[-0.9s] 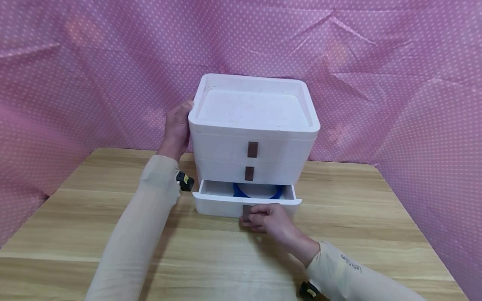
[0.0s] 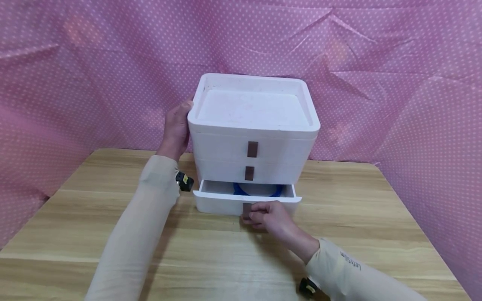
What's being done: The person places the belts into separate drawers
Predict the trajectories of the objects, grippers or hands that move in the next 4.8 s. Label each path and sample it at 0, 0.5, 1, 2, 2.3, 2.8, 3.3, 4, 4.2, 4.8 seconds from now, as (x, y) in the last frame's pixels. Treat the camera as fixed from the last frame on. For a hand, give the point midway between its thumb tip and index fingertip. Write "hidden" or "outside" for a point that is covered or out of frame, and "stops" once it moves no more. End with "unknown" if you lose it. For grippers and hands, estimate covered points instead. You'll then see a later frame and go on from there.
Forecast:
right hand: (245, 213) (245, 213) (246, 212) (246, 209) (246, 208) (246, 206) (246, 206) (245, 202) stops

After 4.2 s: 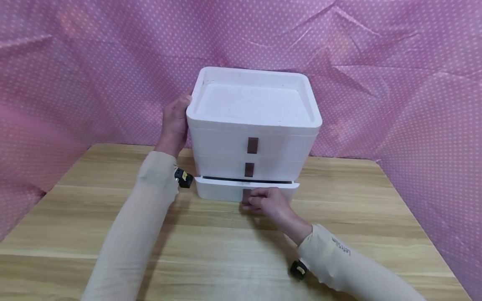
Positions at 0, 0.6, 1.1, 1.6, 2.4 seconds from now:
right hand: (244, 198) (244, 197) (244, 193) (243, 191) (251, 191)

